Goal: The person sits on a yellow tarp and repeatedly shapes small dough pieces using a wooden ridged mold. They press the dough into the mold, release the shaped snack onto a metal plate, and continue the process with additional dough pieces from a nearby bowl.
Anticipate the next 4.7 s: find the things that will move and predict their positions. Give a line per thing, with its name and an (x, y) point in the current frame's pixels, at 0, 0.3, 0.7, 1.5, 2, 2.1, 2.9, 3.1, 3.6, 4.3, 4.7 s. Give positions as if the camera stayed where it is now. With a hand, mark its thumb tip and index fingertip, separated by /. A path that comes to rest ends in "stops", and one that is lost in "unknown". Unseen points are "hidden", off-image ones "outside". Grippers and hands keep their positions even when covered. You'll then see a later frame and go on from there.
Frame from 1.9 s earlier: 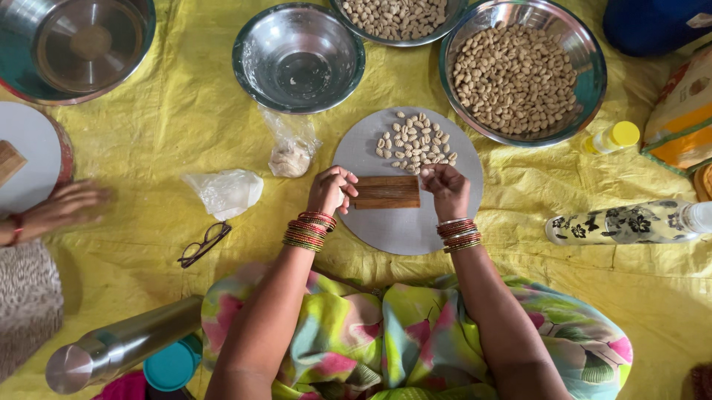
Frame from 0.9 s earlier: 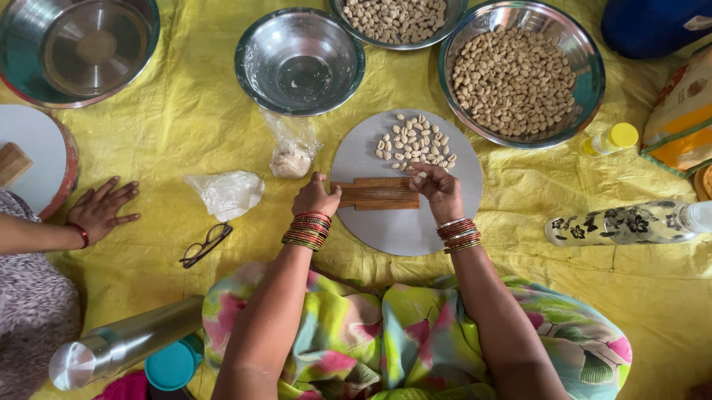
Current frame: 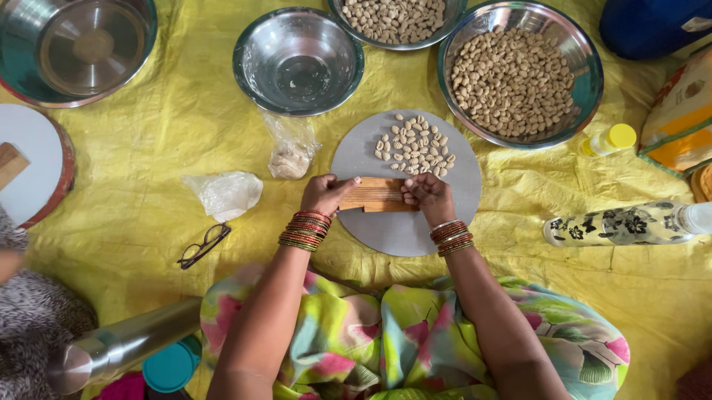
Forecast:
small dough piece: (408, 183) (408, 185) (407, 182) (389, 192) (390, 194) (391, 194) (397, 193) (400, 192) (404, 192) (414, 191) (410, 190)
left hand: (357, 179)/(342, 195) (358, 177)/(346, 194) (357, 177)/(343, 195) (366, 180)/(351, 197) (365, 183)/(344, 197) (365, 183)/(344, 197) (364, 183)/(343, 197) (363, 184)/(343, 197) (362, 184)/(345, 196) (346, 182)/(322, 195) (340, 196)/(318, 190)
right hand: (410, 182)/(408, 183) (408, 186)/(406, 181) (416, 179)/(408, 175) (392, 196)/(390, 189) (396, 195)/(396, 188) (397, 195)/(397, 188) (405, 194)/(403, 187) (409, 193)/(407, 187) (412, 194)/(412, 190) (424, 195)/(411, 185) (420, 192)/(412, 183)

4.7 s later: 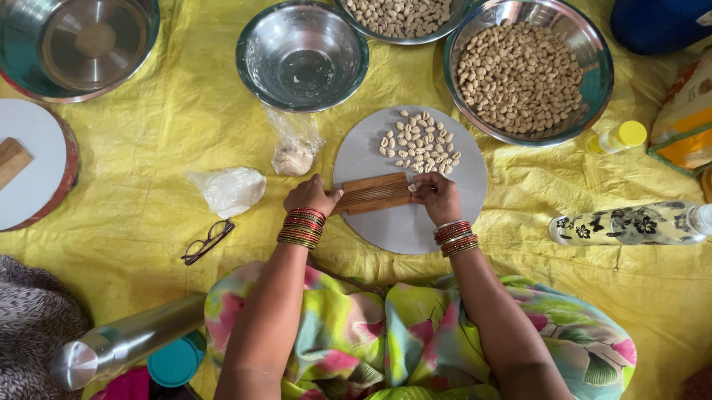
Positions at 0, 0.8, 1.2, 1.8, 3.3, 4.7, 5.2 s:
small dough piece: (413, 188) (414, 185) (434, 174) (438, 179) hidden hidden hidden
small dough piece: hidden hidden hidden hidden (416, 182) (430, 170) (419, 176)
left hand: (342, 193)/(319, 187) (341, 191)/(322, 189) (351, 182)/(339, 182) (375, 182)/(370, 161) (385, 204)/(386, 181) (340, 190)/(314, 191) (357, 182)/(338, 196)
right hand: (422, 189)/(415, 180) (420, 184)/(411, 180) (445, 171)/(441, 165) (383, 208)/(384, 194) (419, 179)/(413, 175) (434, 171)/(427, 162) (423, 177)/(424, 171)

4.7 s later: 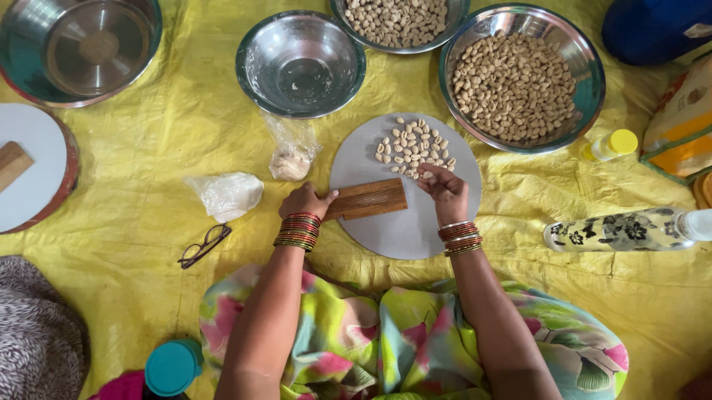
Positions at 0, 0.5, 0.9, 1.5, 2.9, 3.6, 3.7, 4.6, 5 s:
small dough piece: (426, 174) (414, 180) (405, 186) (387, 199) (400, 198) (399, 192) (398, 190) (417, 169) hidden
left hand: (337, 193)/(311, 193) (353, 185)/(334, 199) (358, 183)/(337, 197) (361, 184)/(341, 196) (361, 183)/(339, 195) (355, 175)/(339, 191) (356, 175)/(343, 189) (365, 191)/(365, 171) (378, 179)/(386, 167)
right hand: (430, 175)/(423, 167) (419, 181)/(420, 175) (409, 189)/(404, 181) (390, 199)/(389, 191) (409, 199)/(407, 194) (412, 188)/(407, 184) (398, 191)/(401, 183) (420, 178)/(418, 161) (383, 205)/(381, 186)

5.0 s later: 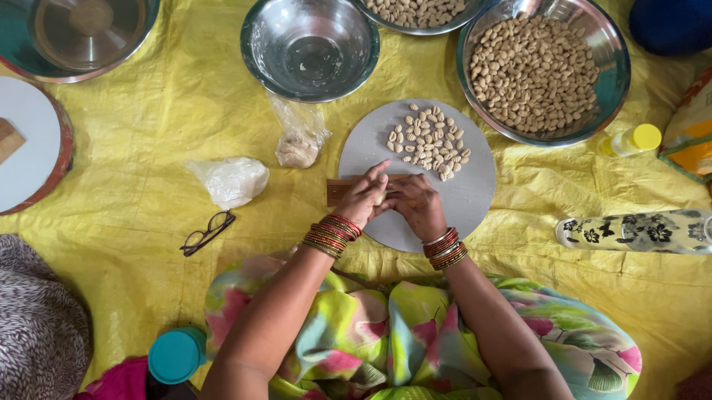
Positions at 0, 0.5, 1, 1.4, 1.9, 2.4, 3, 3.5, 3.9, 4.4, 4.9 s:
small dough piece: hidden hidden hidden (436, 172) (424, 187) (421, 184) (417, 182) (417, 182) (411, 188) (418, 186) (426, 178)
left hand: (384, 176)/(391, 164) (390, 185)/(401, 175) (393, 185)/(396, 173) (372, 193)/(380, 178) (363, 184)/(361, 181) (365, 192)/(363, 188) (366, 186)/(368, 193) (361, 186)/(361, 187) (359, 185)/(360, 186) (356, 181)/(356, 184) (361, 191)/(362, 194)
right hand: (388, 204)/(387, 184) (393, 203)/(390, 192) (399, 195)/(394, 190) (442, 170)/(438, 166) (425, 193)/(422, 182) (419, 162)/(421, 149) (423, 142)/(421, 145) (436, 175)/(435, 171) (412, 198)/(408, 183) (422, 187)/(413, 184) (439, 185)/(431, 173)

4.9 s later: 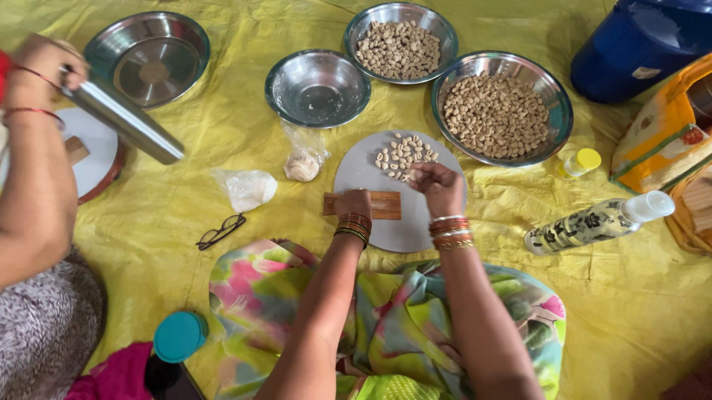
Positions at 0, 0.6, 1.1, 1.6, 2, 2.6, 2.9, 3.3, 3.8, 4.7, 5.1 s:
ridged wooden mold: (362, 204) (362, 204) (362, 204) (362, 204) (362, 204) (362, 204) (374, 211) (375, 211) (377, 202) (372, 202) (373, 206)
small dough piece: (412, 174) (418, 202) (420, 198) (421, 195) (423, 192) (420, 192) (426, 188) (419, 197) (414, 193) (386, 199) (388, 203)
left hand: (361, 197)/(362, 201) (378, 208)/(371, 188) (385, 201)/(386, 210) (387, 204)/(387, 211) (374, 196)/(375, 198) (346, 187)/(343, 190) (346, 201)/(325, 206) (351, 200)/(332, 216) (359, 190)/(352, 207) stops
right hand: (422, 180)/(415, 169) (420, 201)/(416, 201) (396, 209)/(391, 202) (401, 205)/(397, 201) (429, 197)/(424, 188) (422, 191)/(420, 190) (429, 190)/(424, 189) (422, 196)/(416, 195) (419, 196)/(415, 190) (388, 204)/(388, 199) (390, 208)/(391, 203)

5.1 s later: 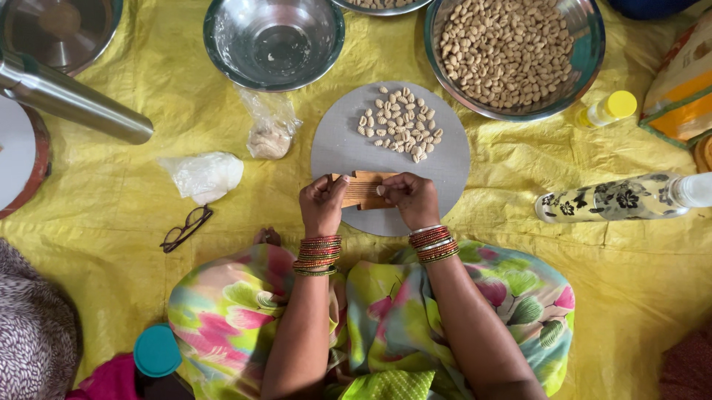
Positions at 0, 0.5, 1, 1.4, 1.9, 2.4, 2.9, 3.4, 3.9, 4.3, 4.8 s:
small dough piece: (380, 190) (386, 186) (392, 185) (394, 186) (391, 183) (402, 183) (432, 164) stops
left hand: (345, 176)/(330, 199) (344, 175)/(331, 198) (345, 174)/(332, 196) (342, 174)/(332, 195) (337, 171)/(326, 192) (329, 166)/(332, 189) (332, 184)/(319, 173) (353, 175)/(351, 160) (353, 171)/(373, 164) (350, 175)/(357, 154) (361, 176)/(374, 175)
right hand: (383, 191)/(384, 185) (392, 187)/(390, 182) (401, 185)/(400, 182) (407, 187)/(401, 184) (408, 183)/(399, 176) (403, 176)/(400, 175) (438, 163)/(438, 155) (365, 203)/(363, 184) (383, 188)/(374, 182) (366, 202)/(361, 183) (377, 195)/(370, 178)

